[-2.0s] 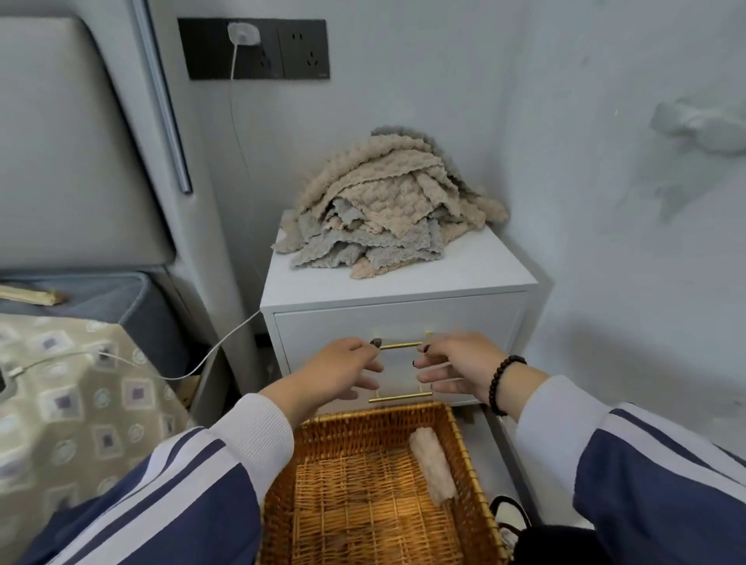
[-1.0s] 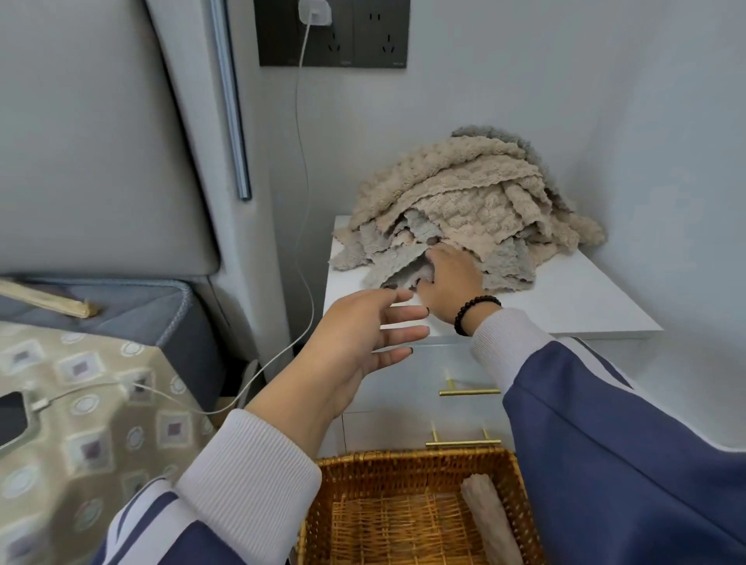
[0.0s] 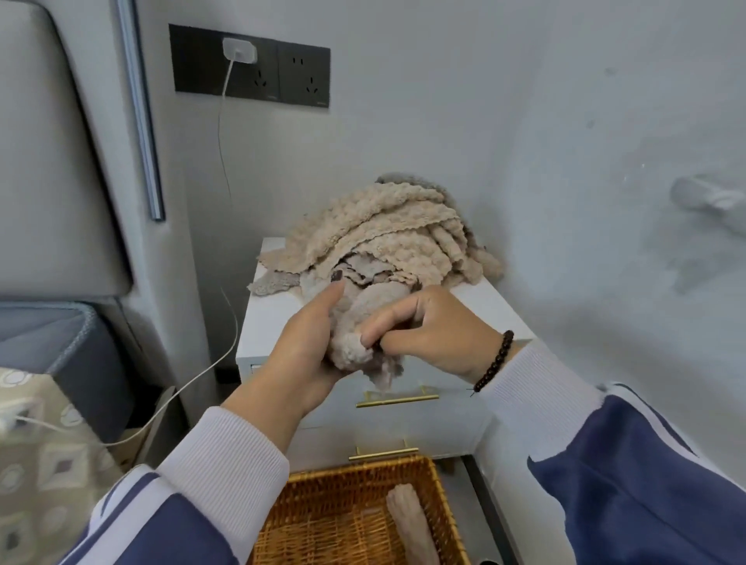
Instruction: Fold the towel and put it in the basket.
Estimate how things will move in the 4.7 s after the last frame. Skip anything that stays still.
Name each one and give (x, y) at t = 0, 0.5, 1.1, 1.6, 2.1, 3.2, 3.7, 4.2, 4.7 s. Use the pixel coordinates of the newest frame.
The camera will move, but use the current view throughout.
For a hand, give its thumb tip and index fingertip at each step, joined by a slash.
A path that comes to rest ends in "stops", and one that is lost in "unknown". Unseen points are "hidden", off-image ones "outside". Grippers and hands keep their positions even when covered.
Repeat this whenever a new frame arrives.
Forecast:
grey textured towel: (365, 326) (376, 396) (383, 424) (355, 450) (353, 425) (400, 405) (394, 419) (414, 387) (377, 415)
left hand: (345, 288)/(364, 300) (381, 364)/(412, 341) (378, 383)/(355, 352) (377, 427)/(364, 397) (386, 390)/(374, 375) (320, 321)/(319, 315) (333, 337)/(382, 388) (322, 363)/(325, 334) (327, 380)/(294, 306)
right hand: (385, 340)/(359, 340) (460, 323)/(465, 294) (420, 402)/(424, 388) (386, 418)/(372, 348) (394, 395)/(411, 382) (477, 368)/(491, 368) (472, 318)/(457, 318) (474, 346)/(466, 333) (455, 400)/(447, 380)

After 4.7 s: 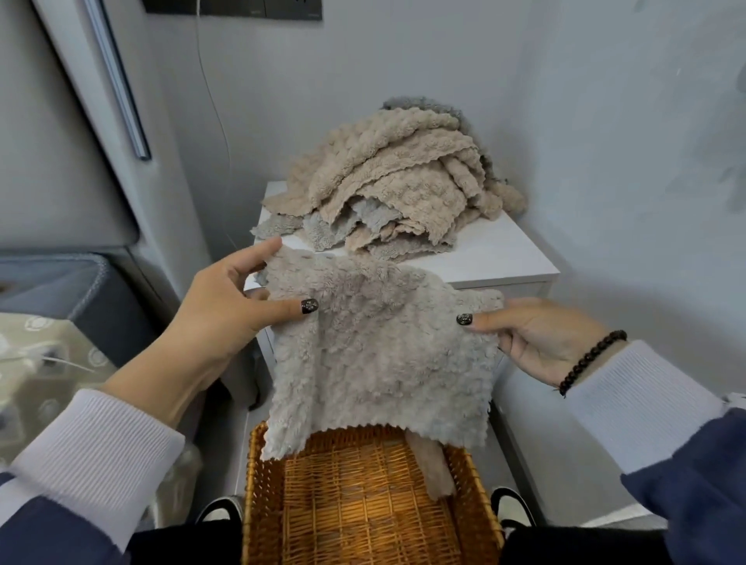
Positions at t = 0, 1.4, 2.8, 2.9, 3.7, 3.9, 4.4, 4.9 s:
grey textured towel: (379, 350) (377, 271) (365, 301) (364, 299) (357, 285) (358, 276) stops
left hand: (321, 313)/(288, 242) (244, 261)/(232, 197) (247, 264)/(250, 254) (231, 262)/(238, 252) (284, 251)/(273, 239) (267, 251)/(264, 230) (275, 248)/(280, 226) (265, 272)/(275, 242)
right hand: (459, 332)/(454, 315) (509, 280)/(489, 230) (499, 260)/(495, 249) (495, 253)/(491, 240) (427, 257)/(444, 228) (442, 241)/(451, 233) (433, 237)/(447, 247) (445, 251)/(458, 255)

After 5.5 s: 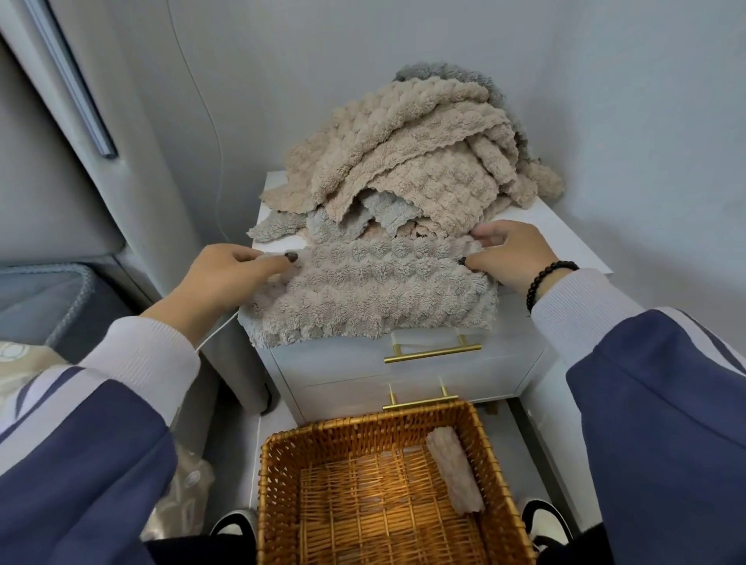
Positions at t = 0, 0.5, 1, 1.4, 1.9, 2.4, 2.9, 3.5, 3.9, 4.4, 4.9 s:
grey textured towel: (373, 290) (376, 302) (406, 308) (425, 334) (443, 327) (413, 352) (378, 404) (405, 423) (407, 411) (396, 433) (383, 380)
left hand: (301, 264)/(286, 272) (288, 291)/(278, 286) (280, 296)/(279, 262) (292, 308)/(310, 296) (339, 298)/(351, 296) (376, 296)/(403, 297) (351, 309)/(391, 314) (385, 346)/(408, 334) (370, 310)/(405, 320) (393, 351)/(415, 339) (343, 311)/(373, 301)
right hand: (463, 255)/(469, 225) (478, 277)/(484, 278) (554, 289)/(561, 263) (580, 286)/(572, 274) (580, 234)/(576, 253) (452, 303)/(466, 273) (394, 357)/(377, 290) (419, 354)/(413, 320) (432, 364)/(435, 354) (411, 374)/(432, 372) (420, 354)/(459, 319)

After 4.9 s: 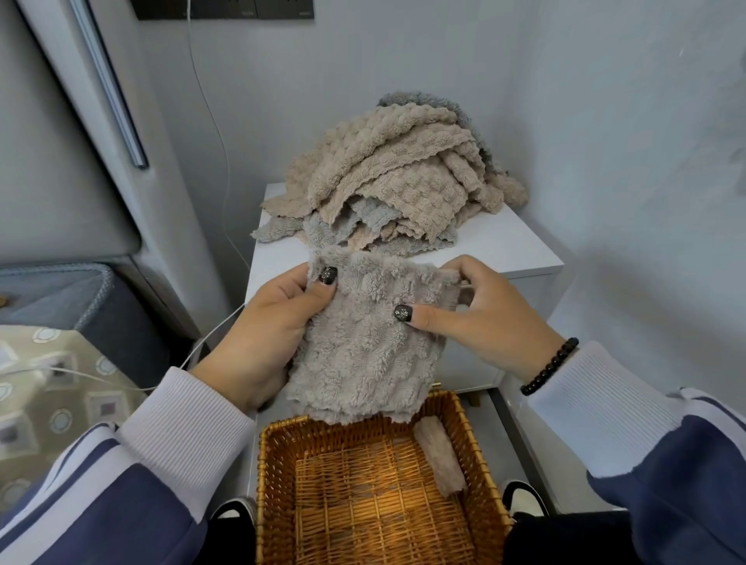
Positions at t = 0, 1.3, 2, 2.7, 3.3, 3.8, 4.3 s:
grey textured towel: (367, 338) (412, 361) (411, 339) (384, 379) (410, 461) (426, 502) (442, 508)
left hand: (335, 284)/(359, 277) (383, 326)/(395, 321) (362, 342)/(382, 308) (351, 350)/(351, 348) (397, 462)/(414, 397) (384, 500)/(388, 473) (436, 491)/(431, 473)
right hand: (394, 313)/(428, 293) (448, 322)/(439, 306) (448, 340)/(425, 316) (468, 351)/(436, 365) (402, 502)/(396, 453) (427, 525)/(428, 508) (435, 522)/(436, 524)

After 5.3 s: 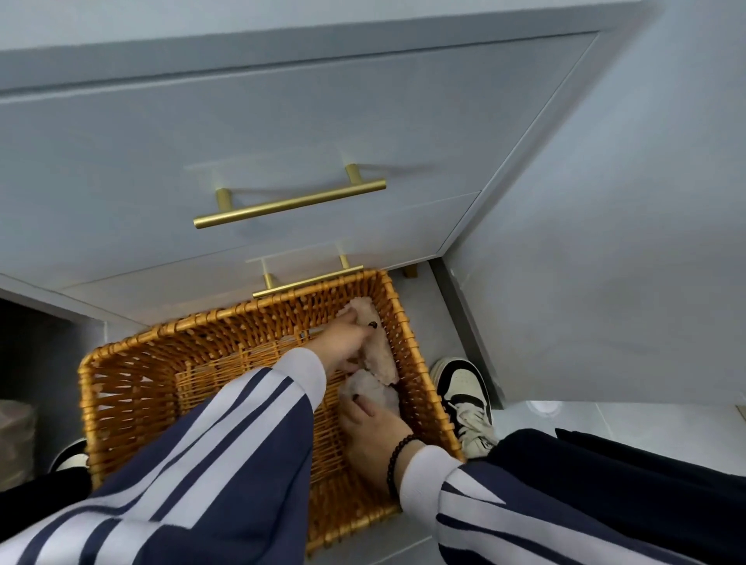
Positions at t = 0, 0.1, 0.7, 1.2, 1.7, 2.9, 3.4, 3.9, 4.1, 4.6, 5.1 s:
grey textured towel: (373, 396) (379, 392) (393, 387) (403, 390) (407, 381) outside stops
folded beige towel: (374, 340) (376, 339) (372, 332) (374, 331) (385, 338) (369, 313) stops
left hand: (374, 329)/(359, 307) (380, 337)/(373, 316) (386, 344)/(354, 308) (387, 345)/(357, 303) (397, 323)/(404, 325) (307, 263)/(286, 267) unknown
right hand: (354, 451)/(355, 435) (359, 443)/(354, 424) (372, 431)/(353, 407) (373, 435)/(359, 399) (385, 433)/(369, 400) (432, 318)/(441, 298) (378, 167)/(332, 179) unknown

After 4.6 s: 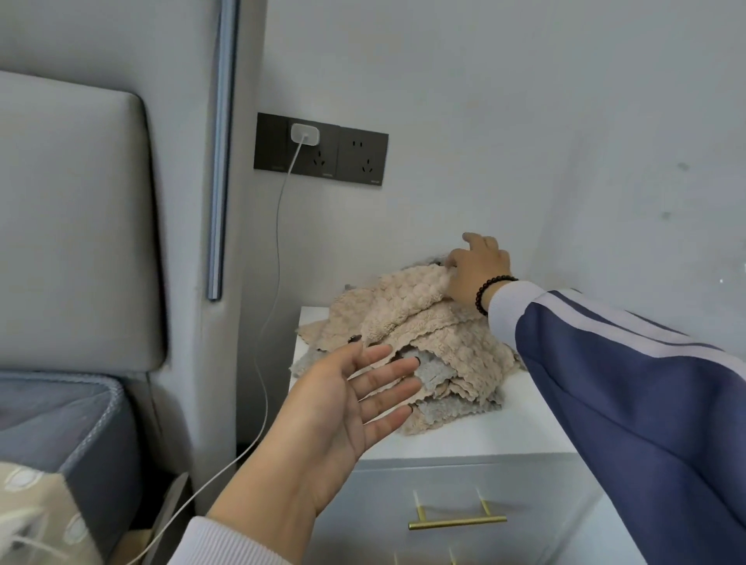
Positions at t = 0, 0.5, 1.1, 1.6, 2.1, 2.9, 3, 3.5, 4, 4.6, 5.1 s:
grey textured towel: (445, 262) (468, 224) (493, 356) (549, 526) (490, 533) (442, 522) (427, 505) (426, 546) (459, 472) (451, 518) (424, 557)
left hand: (363, 343)/(394, 350) (381, 348)/(407, 356) (523, 442)/(461, 340) (609, 554)/(575, 443) (480, 453)/(491, 437) (395, 471)/(403, 469) (384, 454)/(385, 456) (406, 444)/(383, 432) (367, 393)/(413, 411) (381, 448)/(402, 448) (395, 487)/(404, 481)
right hand: (461, 280)/(449, 261) (481, 227)/(498, 197) (569, 383)/(599, 324) (572, 451)/(567, 436) (561, 456)/(553, 406) (548, 428)/(560, 453) (543, 418)/(568, 450) (544, 470)/(550, 460) (606, 419)/(591, 420) (528, 467)/(514, 459) (537, 479)/(523, 471)

